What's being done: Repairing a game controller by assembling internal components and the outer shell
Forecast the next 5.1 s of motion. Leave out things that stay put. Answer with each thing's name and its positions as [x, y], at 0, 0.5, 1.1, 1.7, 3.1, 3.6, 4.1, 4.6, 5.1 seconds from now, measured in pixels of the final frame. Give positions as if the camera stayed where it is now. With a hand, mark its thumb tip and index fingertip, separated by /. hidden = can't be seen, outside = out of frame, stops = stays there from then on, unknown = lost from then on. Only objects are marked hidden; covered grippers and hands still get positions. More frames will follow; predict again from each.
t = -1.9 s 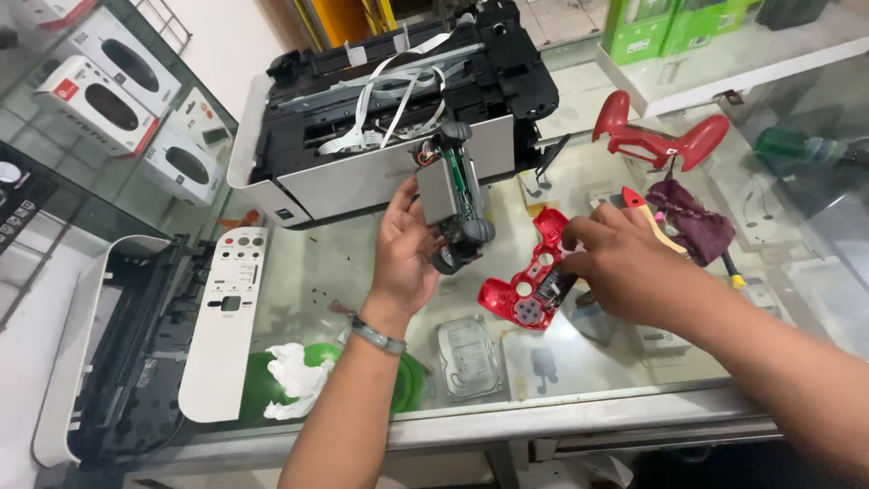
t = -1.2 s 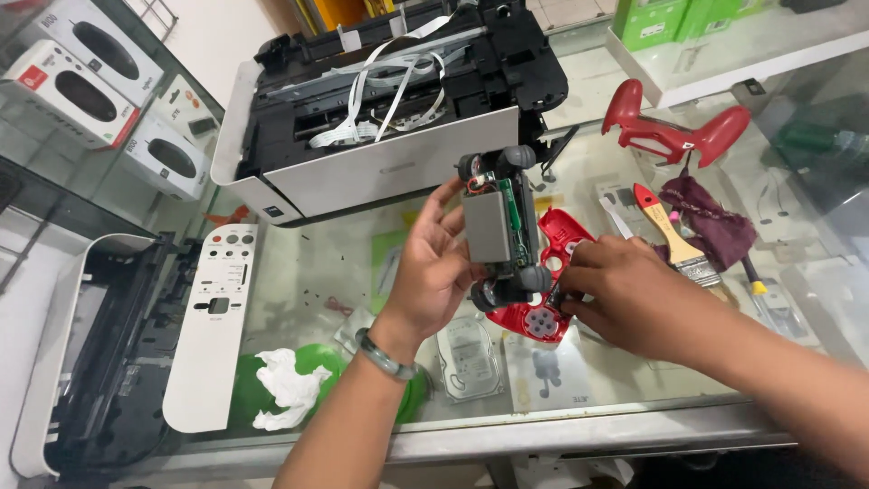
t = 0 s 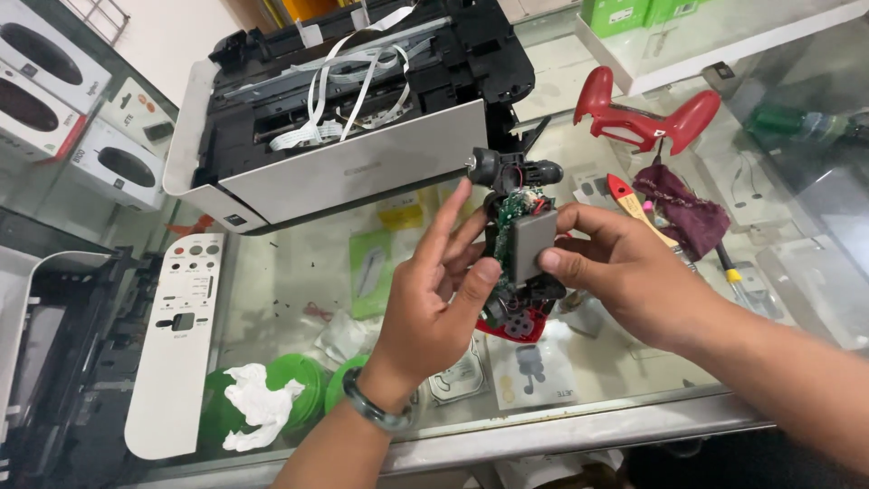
controller circuit board assembly with battery and motors: [521, 234] [497, 270] [495, 275] [498, 276] [424, 283] [390, 259] [403, 254] [426, 261] [442, 270]
red controller front shell with button pads: [523, 315] [523, 315] [523, 315] [523, 315] [523, 315] [523, 315] [527, 280] stops
left hand: [494, 268]/[464, 185] [465, 289]/[541, 288] [505, 309]/[515, 244] [492, 303]/[501, 238] [377, 264]/[446, 218] [345, 233]/[419, 193] [364, 230]/[433, 191] [390, 234]/[457, 205] [406, 240]/[480, 212]
right hand: [543, 258]/[550, 254] [542, 286]/[520, 286] [524, 330]/[523, 251] [527, 313]/[546, 261] [568, 328]/[566, 305] [555, 250]/[543, 243] [547, 286]/[548, 275] [545, 299]/[548, 291] [540, 280]/[533, 260]

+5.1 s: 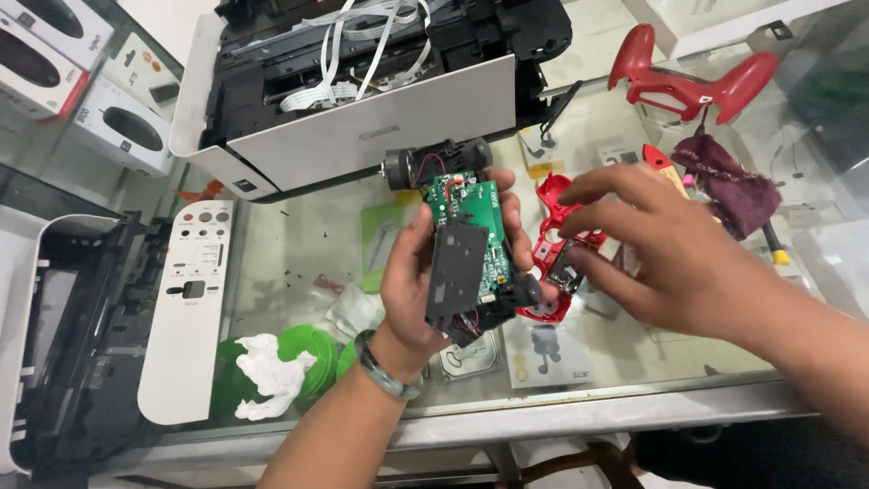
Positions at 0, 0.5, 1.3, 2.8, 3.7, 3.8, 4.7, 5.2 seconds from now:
controller circuit board assembly with battery and motors: [466, 242] [477, 280] [478, 292] [441, 217] [482, 217] [482, 219] [454, 204] [471, 214]
red controller front shell with button pads: [557, 253] [559, 229] [559, 229] [554, 247] [555, 251] [557, 249] [557, 254] [569, 252]
left hand: [428, 208]/[509, 179] [436, 279]/[509, 216] [443, 307]/[517, 235] [399, 182]/[477, 148] [455, 172]/[516, 179] [453, 172]/[527, 188] [477, 204]/[460, 185] [485, 209]/[482, 184]
right hand: [571, 256]/[564, 234] [581, 365]/[525, 296] [614, 364]/[517, 311] [571, 281]/[570, 262] [586, 286]/[580, 280] [579, 291]/[573, 276] [590, 281]/[586, 277] [616, 261]/[603, 263]

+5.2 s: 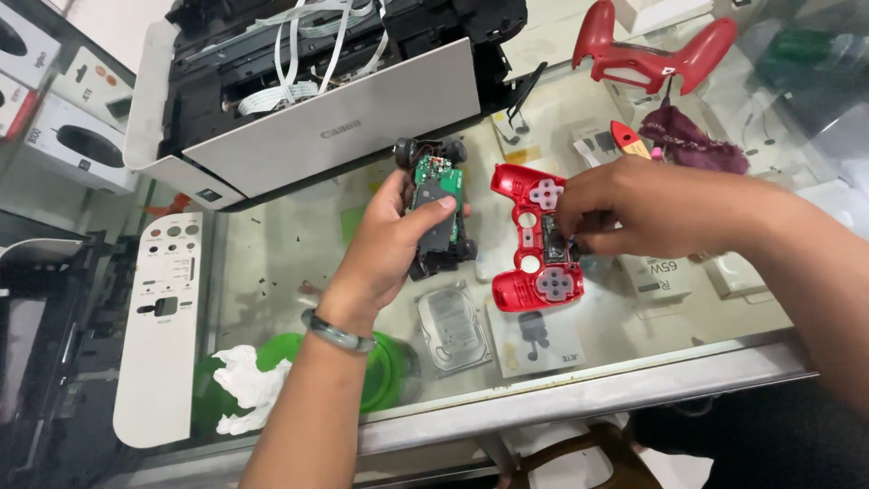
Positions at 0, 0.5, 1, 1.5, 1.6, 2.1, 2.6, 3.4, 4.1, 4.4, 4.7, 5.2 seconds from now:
controller circuit board assembly with battery and motors: [437, 206] [453, 205] [490, 177] [497, 191] [492, 193] [504, 191] [503, 190] [505, 189] [494, 192] [496, 195] [493, 195] [493, 203]
red controller front shell with button pads: [538, 238] [534, 235] [547, 238] [557, 232] [554, 230] [564, 230] [550, 236] [550, 241] [555, 233] [557, 233] [557, 233] [551, 242]
left hand: [450, 200]/[446, 176] [451, 190]/[419, 157] [487, 159]/[436, 112] [494, 177]/[449, 130] [488, 181]/[444, 133] [495, 182]/[452, 143] [498, 183]/[452, 141] [490, 181]/[454, 137] [480, 181]/[445, 133] [482, 182]/[448, 135] [481, 181]/[450, 137] [476, 184]/[445, 145]
right hand: [586, 243]/[574, 245] [588, 250]/[573, 249] [587, 249]/[577, 241] [572, 216]/[561, 206] [573, 211]/[561, 204] [550, 190]/[544, 182] [538, 198]/[538, 193] [547, 204]/[545, 199] [563, 207]/[547, 202] [568, 205]/[551, 199] [579, 211]/[553, 208] [574, 220]/[550, 214]

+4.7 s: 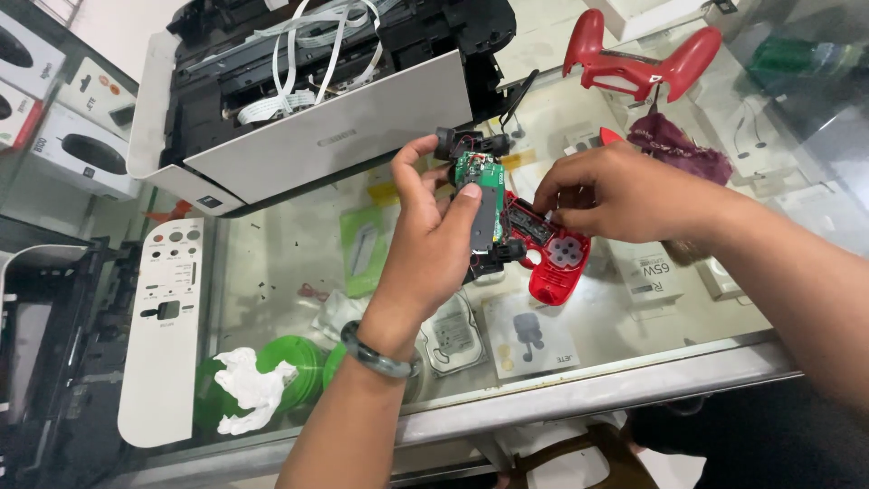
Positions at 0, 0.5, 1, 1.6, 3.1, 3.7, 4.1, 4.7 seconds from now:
controller circuit board assembly with battery and motors: [481, 202] [481, 209] [478, 215] [492, 224] [396, 240] [421, 260] [426, 259] [425, 248]
red controller front shell with button pads: [543, 238] [538, 247] [541, 250] [546, 260] [514, 263] [541, 231] stops
left hand: [468, 189]/[439, 146] [465, 192]/[436, 154] [470, 204]/[431, 158] [481, 206]/[442, 167] [389, 196]/[369, 186] [403, 213]/[382, 222] [410, 235]/[391, 229] [403, 218]/[408, 214]
right hand: [565, 216]/[540, 213] [560, 225]/[538, 219] [546, 219]/[546, 228] [553, 224]/[545, 229] [522, 227]/[543, 224] [560, 199]/[585, 213] [547, 186]/[595, 204] [544, 190]/[556, 194]

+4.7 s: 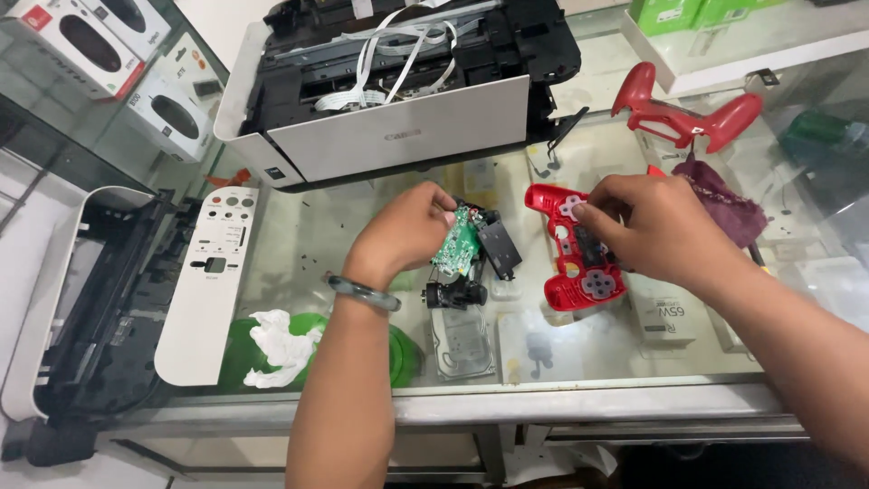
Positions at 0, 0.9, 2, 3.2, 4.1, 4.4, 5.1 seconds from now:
controller circuit board assembly with battery and motors: [462, 249] [500, 237] [506, 238] [543, 246] [500, 231] [502, 217] [528, 211]
left hand: [447, 217]/[451, 215] [482, 208]/[492, 184] [495, 210]/[512, 173] [502, 176]/[537, 205] [480, 177]/[473, 203] [474, 168]/[469, 194] [499, 175]/[499, 192]
right hand: [582, 212]/[592, 218] [542, 269]/[544, 225] [543, 248]/[544, 212] [564, 225]/[568, 210] [617, 226]/[603, 224] [607, 233]/[598, 231] [609, 258]/[613, 253]

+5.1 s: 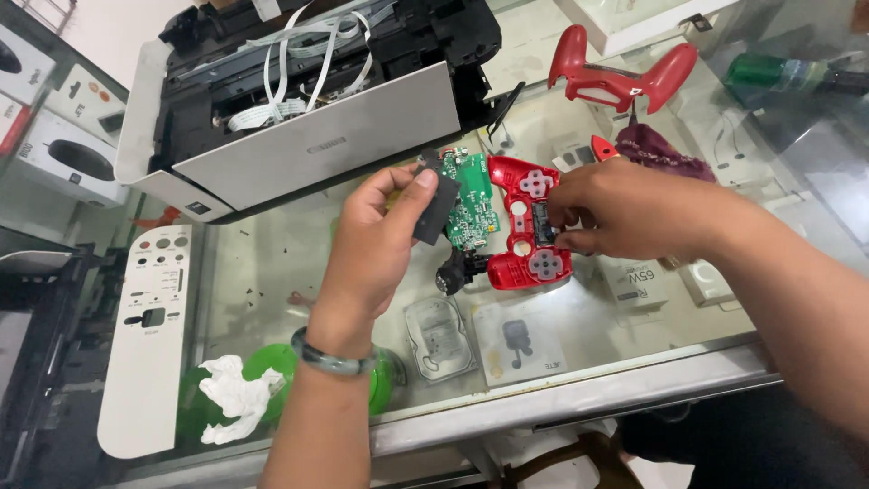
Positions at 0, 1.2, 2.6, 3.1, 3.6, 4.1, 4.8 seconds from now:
controller circuit board assembly with battery and motors: [466, 211] [488, 232] [478, 209] [491, 215] [491, 222] [496, 218] [498, 218]
red controller front shell with button pads: [530, 224] [525, 238] [515, 232] stops
left hand: [427, 178]/[432, 195] [492, 207]/[473, 199] [469, 211]/[466, 173] [495, 222]/[492, 184] [495, 230]/[493, 204] stops
right hand: [562, 244]/[567, 237] [551, 237]/[544, 230] [539, 239]/[538, 232] stops

